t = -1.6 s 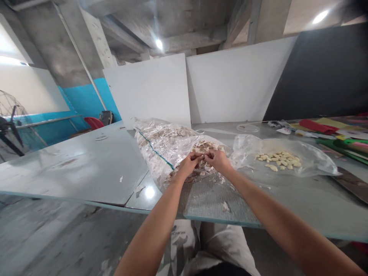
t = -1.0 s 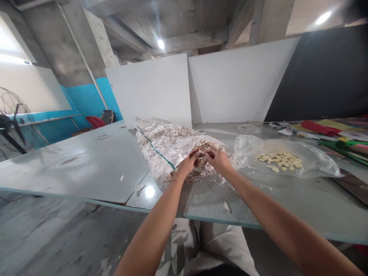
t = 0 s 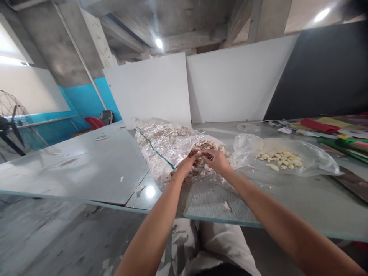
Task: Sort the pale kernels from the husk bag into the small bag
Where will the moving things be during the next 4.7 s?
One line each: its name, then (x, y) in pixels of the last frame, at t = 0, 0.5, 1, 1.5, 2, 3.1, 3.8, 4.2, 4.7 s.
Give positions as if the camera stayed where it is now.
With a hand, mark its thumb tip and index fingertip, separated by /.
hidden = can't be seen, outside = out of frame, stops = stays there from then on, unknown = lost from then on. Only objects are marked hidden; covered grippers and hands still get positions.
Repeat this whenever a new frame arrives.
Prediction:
right hand: (203, 156)/(199, 153) (204, 156)/(200, 155) (203, 156)/(200, 157) (205, 159)/(204, 159) (206, 157)/(205, 157) (205, 160)/(204, 162) stops

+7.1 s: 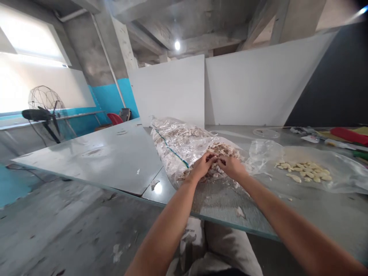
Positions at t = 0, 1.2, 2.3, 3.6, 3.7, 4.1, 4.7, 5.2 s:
right hand: (219, 160)/(220, 165) (219, 162)/(217, 165) (218, 156)/(214, 154) (218, 158)/(215, 160) (218, 159)/(216, 161) (218, 159)/(216, 160) (219, 160)/(218, 162) (219, 155)/(218, 162)

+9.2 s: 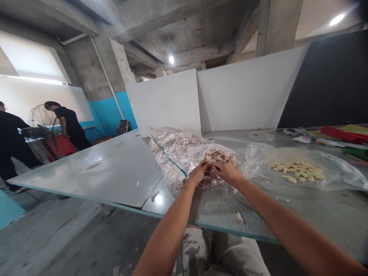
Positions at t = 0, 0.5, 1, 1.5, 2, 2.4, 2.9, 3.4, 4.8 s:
right hand: (214, 168)/(212, 170) (213, 169)/(213, 169) (219, 162)/(218, 163) (214, 163)/(212, 165) (215, 165)/(214, 168) (216, 166)/(218, 170) (216, 166)/(217, 167) (218, 163)/(218, 164) (217, 166)/(216, 168)

